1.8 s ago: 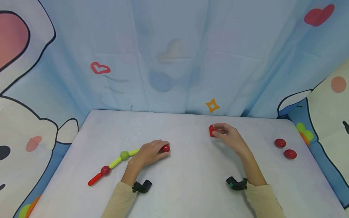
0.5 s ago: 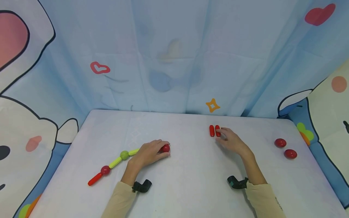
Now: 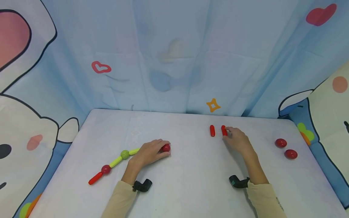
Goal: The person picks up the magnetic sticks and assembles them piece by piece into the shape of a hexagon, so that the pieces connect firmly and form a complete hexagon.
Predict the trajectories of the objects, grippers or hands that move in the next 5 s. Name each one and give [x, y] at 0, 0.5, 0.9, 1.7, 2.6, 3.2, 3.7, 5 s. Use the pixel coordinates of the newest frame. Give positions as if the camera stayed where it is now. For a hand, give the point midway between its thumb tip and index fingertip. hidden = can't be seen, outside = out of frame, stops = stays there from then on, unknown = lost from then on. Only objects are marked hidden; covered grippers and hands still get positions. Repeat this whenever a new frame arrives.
red magnetic stick: [224, 130] [228, 133] [224, 129] [189, 142] [182, 152] [179, 153] [174, 147] [171, 148]
right hand: [232, 132] [234, 136] [232, 130] [199, 142] [191, 151] [190, 152] [198, 143] [234, 124]

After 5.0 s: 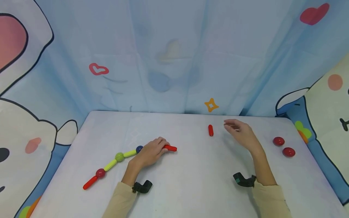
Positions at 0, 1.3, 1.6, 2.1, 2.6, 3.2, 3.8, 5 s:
red magnetic ball: [279, 141] hidden [267, 134] [206, 131] [187, 144] [182, 148] stops
right hand: [232, 123] [279, 138] [270, 132] [213, 130] [193, 144] [189, 148] stops

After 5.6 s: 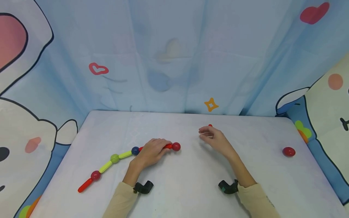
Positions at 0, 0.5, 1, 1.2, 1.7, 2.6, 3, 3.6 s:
red magnetic stick: [210, 126] [210, 130] [210, 133] [212, 135] [211, 139] [182, 149] [180, 150] [178, 149]
right hand: [208, 133] [215, 134] [217, 134] [219, 136] [219, 139] [191, 150] [189, 151] [204, 138]

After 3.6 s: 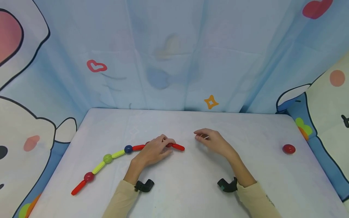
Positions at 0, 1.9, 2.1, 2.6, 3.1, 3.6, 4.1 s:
red magnetic ball: [288, 149] hidden [261, 132] [250, 126] [212, 128] [186, 146] [183, 147]

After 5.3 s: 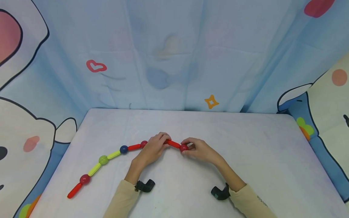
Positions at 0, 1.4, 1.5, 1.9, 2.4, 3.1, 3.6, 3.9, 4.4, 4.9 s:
multicolored magnetic stick-and-ball chain: [104, 160] [103, 160] [103, 160] [104, 160] [110, 157] [134, 140] [134, 142] [122, 149] [131, 146] [136, 148]
red magnetic stick: hidden hidden hidden [155, 144] [160, 138] [166, 134] [168, 132] [169, 131] [176, 128] [177, 128]
red magnetic stick: [174, 144] [174, 145] [174, 144] [175, 145] [179, 143] [184, 140] [188, 138] [188, 137] [194, 133] [196, 133]
red magnetic ball: hidden hidden [166, 142] [165, 142] [170, 138] [175, 134] [178, 132] [178, 132] [186, 128] [187, 127]
red magnetic ball: [184, 148] [184, 149] [184, 148] [185, 148] [189, 147] [193, 144] [196, 142] [196, 142] [203, 138] [205, 137]
left hand: [180, 142] [180, 142] [180, 142] [158, 142] [156, 141] [147, 139] [143, 140] [127, 158] [141, 150] [148, 161]
right hand: [191, 148] [192, 149] [192, 149] [193, 148] [196, 146] [200, 143] [202, 141] [203, 141] [210, 137] [211, 136]

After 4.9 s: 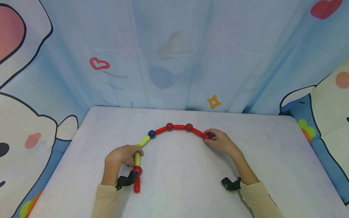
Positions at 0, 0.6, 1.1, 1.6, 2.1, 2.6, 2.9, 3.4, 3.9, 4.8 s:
multicolored magnetic stick-and-ball chain: [138, 147] [146, 147] [152, 145] [155, 144] [156, 150] [156, 150] [156, 150] [156, 151] [159, 156] [159, 155]
red magnetic stick: [198, 133] [198, 133] [198, 132] [197, 132] [197, 132] [195, 131] [193, 132] [192, 133] stops
red magnetic ball: [207, 137] [207, 138] [206, 138] [206, 138] [205, 138] [202, 139] [199, 140] [197, 142] stops
left hand: [150, 160] [160, 164] [171, 163] [182, 159] [193, 161] [193, 157] [192, 155] [193, 155] [196, 157] [194, 148]
right hand: [213, 136] [214, 136] [215, 136] [214, 136] [214, 136] [210, 137] [207, 140] [205, 142] stops

